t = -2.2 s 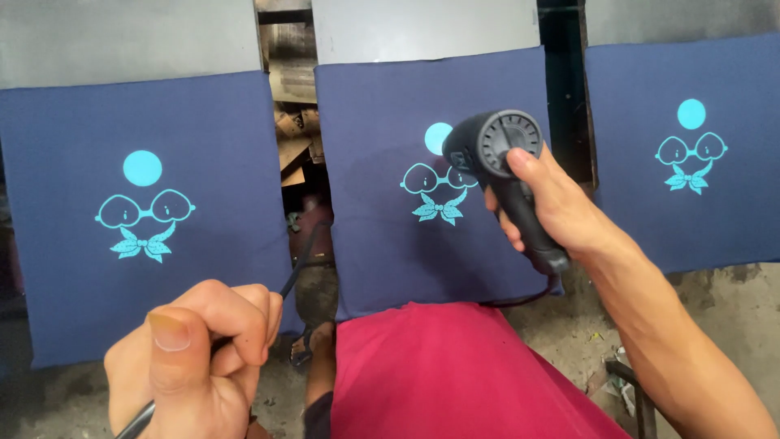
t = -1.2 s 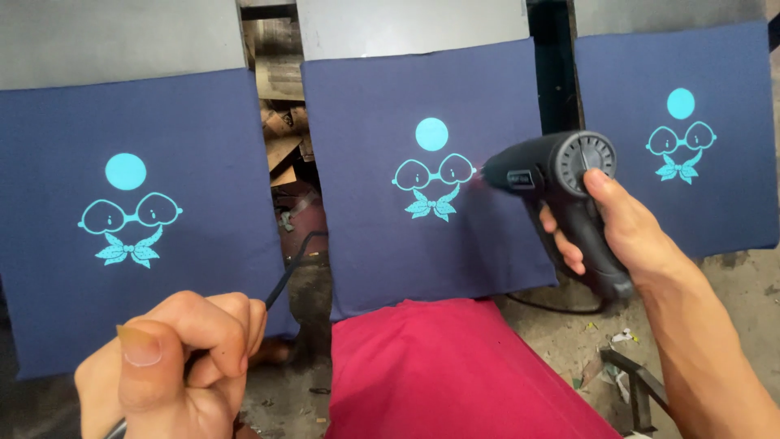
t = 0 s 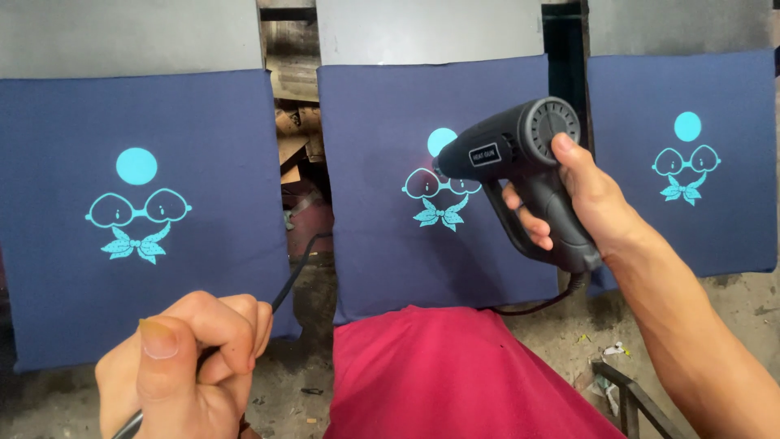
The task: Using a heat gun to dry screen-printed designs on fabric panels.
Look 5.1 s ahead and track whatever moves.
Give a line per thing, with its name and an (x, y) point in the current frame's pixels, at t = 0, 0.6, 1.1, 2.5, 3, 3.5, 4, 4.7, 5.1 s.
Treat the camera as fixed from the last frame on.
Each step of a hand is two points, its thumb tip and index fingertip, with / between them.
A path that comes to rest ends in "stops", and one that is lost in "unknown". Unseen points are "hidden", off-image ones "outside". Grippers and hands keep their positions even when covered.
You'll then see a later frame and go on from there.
black heat gun: (522, 165) (519, 131) (511, 134) outside outside (106, 422) (43, 294) (22, 295) (40, 299)
power cord with white socket: (205, 354) (204, 352) (203, 348) outside outside outside outside outside outside
left hand: (161, 322)/(233, 381) (164, 316)/(229, 374) (159, 309)/(232, 367) outside outside outside outside outside outside
right hand: (557, 135)/(499, 181) (540, 103)/(503, 173) (534, 105)/(481, 144) outside outside outside (21, 269)/(81, 333) outside/(59, 337) (22, 284)/(68, 346)

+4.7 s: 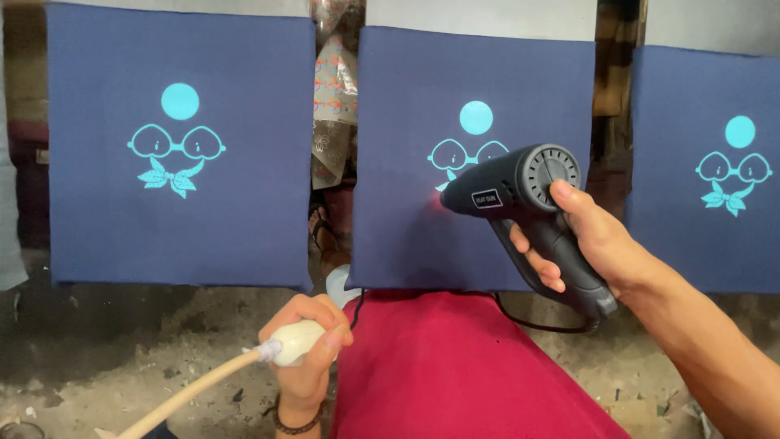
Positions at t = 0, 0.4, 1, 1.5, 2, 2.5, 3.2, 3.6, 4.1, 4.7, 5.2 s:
black heat gun: (526, 207) (529, 213) (524, 221) (522, 197) (557, 218) (563, 225) (565, 212) (581, 199) (580, 171) (535, 169) (507, 158)
power cord with white socket: (296, 341) (318, 330) (322, 324) (325, 321) (328, 312) (327, 310) (314, 313) (316, 309) (323, 308) (315, 317) (318, 320)
left hand: (343, 327)/(335, 334) (367, 319)/(357, 325) (371, 314)/(359, 318) (376, 312)/(363, 316) (376, 302)/(364, 305) (376, 301)/(364, 304) (363, 304)/(352, 304) (365, 300)/(353, 302) (372, 299)/(360, 301) (363, 303)/(354, 308) (366, 306)/(356, 311)
right hand: (552, 180)/(524, 251) (553, 195)/(524, 260) (542, 200)/(519, 270) (527, 183)/(510, 227) (579, 204)/(544, 267) (582, 215)/(548, 271) (600, 191)/(550, 255) (611, 182)/(556, 243) (599, 153)/(554, 216) (550, 152)/(519, 214) (523, 137)/(498, 207)

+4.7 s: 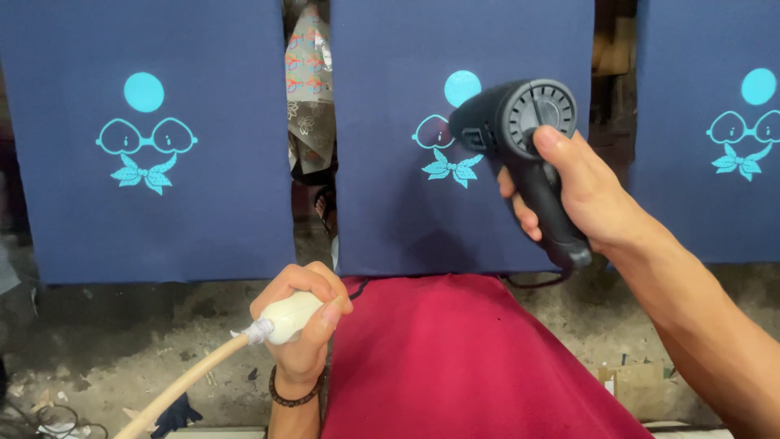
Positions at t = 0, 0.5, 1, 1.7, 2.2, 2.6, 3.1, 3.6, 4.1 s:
black heat gun: (522, 146) (489, 137) (536, 123) (596, 129) (585, 158) (555, 127) (560, 78) (541, 74) (580, 60)
power cord with white socket: (290, 317) (294, 321) (290, 322) (297, 320) (299, 320) (327, 326) (348, 332) (350, 326) (364, 333)
left hand: (341, 301)/(332, 305) (344, 304)/(335, 308) (342, 304)/(333, 307) (348, 308)/(339, 307) (352, 307)/(340, 310) (381, 313)/(369, 316) (401, 320)/(383, 324) (404, 315)/(387, 317) (417, 320)/(396, 328)
right hand: (536, 127)/(507, 195) (503, 113)/(482, 190) (554, 98)/(519, 170) (619, 106)/(570, 161) (621, 140)/(559, 209) (587, 101)/(533, 178) (594, 37)/(540, 127) (579, 28)/(527, 126) (617, 17)/(558, 113)

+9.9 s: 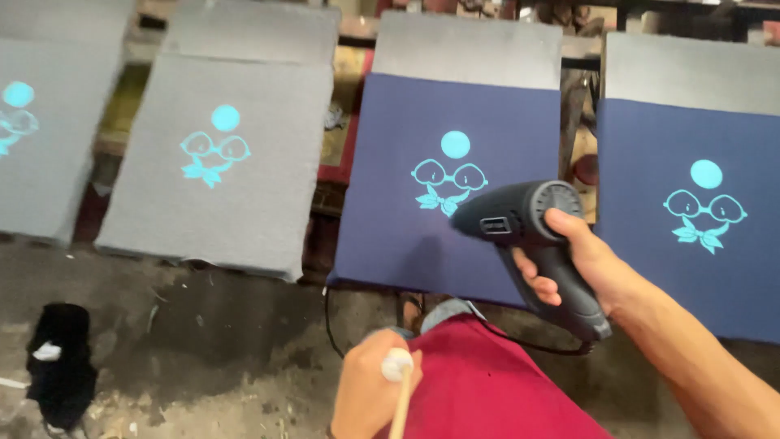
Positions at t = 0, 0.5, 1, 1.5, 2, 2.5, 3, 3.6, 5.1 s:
black heat gun: (534, 234) (516, 210) (520, 195) (525, 193) (520, 217) (500, 195) (480, 197) (471, 190) (525, 204)
power cord with white socket: (397, 365) (360, 327) (358, 314) (359, 311) (363, 311) (364, 313) (360, 311) (355, 307) (370, 306)
left hand: (416, 356)/(404, 364) (394, 316)/(379, 329) (390, 304)/(373, 313) (393, 301)/(377, 313) (397, 303)/(378, 310) (398, 305)/(379, 311) (392, 302)/(373, 308) (388, 298)/(370, 305) (403, 299)/(384, 306)
right hand: (546, 211)/(534, 272) (521, 185)/(515, 248) (523, 174)/(516, 234) (531, 170)/(520, 234) (525, 199)/(520, 255) (494, 185)/(501, 233) (477, 179)/(488, 239) (469, 170)/(481, 233) (527, 187)/(526, 249)

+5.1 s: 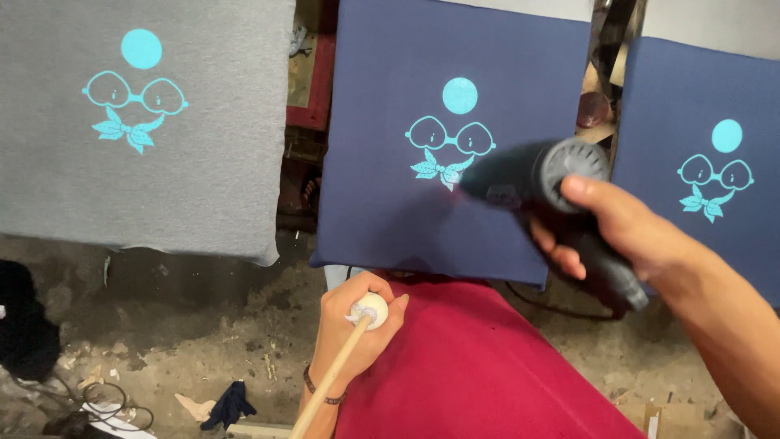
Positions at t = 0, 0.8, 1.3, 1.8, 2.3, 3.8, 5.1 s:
black heat gun: (555, 198) (592, 155) (562, 154) (557, 124) (598, 135) (501, 114) (555, 111)
power cord with white socket: (369, 311) (370, 306) (371, 304) (384, 303) (377, 299) (366, 291) (389, 281)
left hand: (405, 299)/(385, 311) (404, 296)/(387, 305) (405, 293)/(385, 303) (416, 293)/(396, 302) (409, 292)/(389, 298) (401, 283)/(380, 290) (422, 275)/(399, 282)
right hand: (564, 181)/(547, 246) (612, 136)/(570, 200) (587, 126)/(549, 199) (575, 92)/(544, 177) (618, 104)/(584, 187) (509, 82)/(461, 135) (572, 83)/(546, 166)

